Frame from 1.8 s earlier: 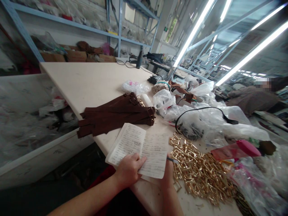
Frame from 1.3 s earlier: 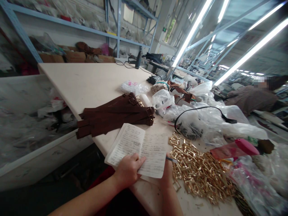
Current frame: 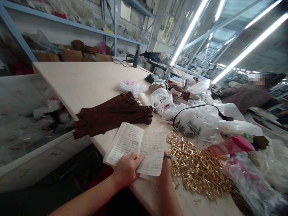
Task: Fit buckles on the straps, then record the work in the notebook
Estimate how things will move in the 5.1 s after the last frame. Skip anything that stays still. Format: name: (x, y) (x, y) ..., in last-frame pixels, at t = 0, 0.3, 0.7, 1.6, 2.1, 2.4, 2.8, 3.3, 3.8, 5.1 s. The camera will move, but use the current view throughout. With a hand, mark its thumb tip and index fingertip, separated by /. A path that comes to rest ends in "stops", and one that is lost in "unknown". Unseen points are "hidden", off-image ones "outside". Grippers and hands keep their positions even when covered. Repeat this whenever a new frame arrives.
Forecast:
handwritten lined notebook: (137, 149) (138, 150) (139, 151) (139, 151) (138, 152) (138, 152) (139, 152) (139, 152) (139, 152) (142, 152)

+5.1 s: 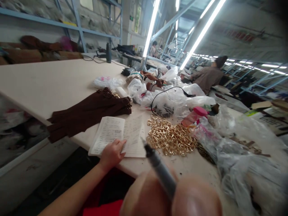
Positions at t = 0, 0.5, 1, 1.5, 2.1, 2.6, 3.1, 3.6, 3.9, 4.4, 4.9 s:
handwritten lined notebook: (121, 137) (118, 139) (116, 141) (117, 138) (117, 135) (117, 136) (117, 136) (117, 136) (117, 137) (117, 136) (118, 134)
dark gray pen: hidden hidden hidden (148, 159) (141, 151) (142, 152) stops

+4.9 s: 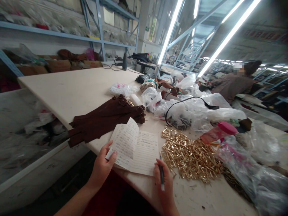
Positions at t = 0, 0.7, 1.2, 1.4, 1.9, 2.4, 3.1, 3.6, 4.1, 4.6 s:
dark gray pen: (162, 174) (163, 179) (165, 180) (165, 181) (166, 178) (167, 176) (166, 174) (149, 155) stops
left hand: (115, 151)/(112, 142) (109, 156)/(111, 152) (109, 158)/(111, 153) (108, 158)/(111, 153) (107, 158)/(111, 152) (121, 159)/(124, 155) (137, 159)/(139, 156) stops
right hand: (157, 169)/(158, 161) (159, 171)/(158, 165) (161, 173)/(159, 166) (160, 173)/(159, 167) (161, 171)/(160, 165) (162, 171)/(159, 165) (159, 169)/(159, 169) (144, 153)/(143, 153) (142, 151)/(142, 151) (141, 151)/(141, 152)

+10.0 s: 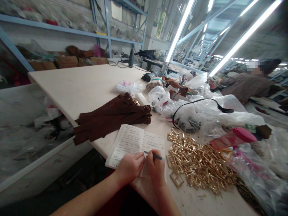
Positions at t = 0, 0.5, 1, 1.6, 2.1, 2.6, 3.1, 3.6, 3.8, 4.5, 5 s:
dark gray pen: (155, 156) (157, 156) (158, 156) (159, 157) (159, 156) (165, 159) stops
right hand: (151, 153)/(150, 155) (153, 153)/(151, 155) (154, 153)/(152, 155) (154, 153)/(153, 155) (155, 152)/(154, 155) (160, 156)/(159, 157) stops

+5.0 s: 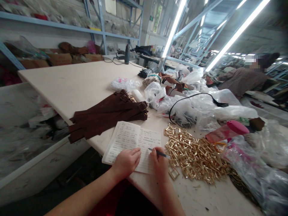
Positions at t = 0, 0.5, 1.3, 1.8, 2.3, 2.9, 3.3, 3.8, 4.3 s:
dark gray pen: (159, 153) (159, 153) (164, 154) (159, 153) (160, 153) (166, 155) stops
right hand: (154, 150)/(153, 152) (153, 150)/(152, 152) (158, 150)/(158, 152) (153, 151)/(153, 151) (155, 151)/(154, 152) (160, 153)/(159, 153) stops

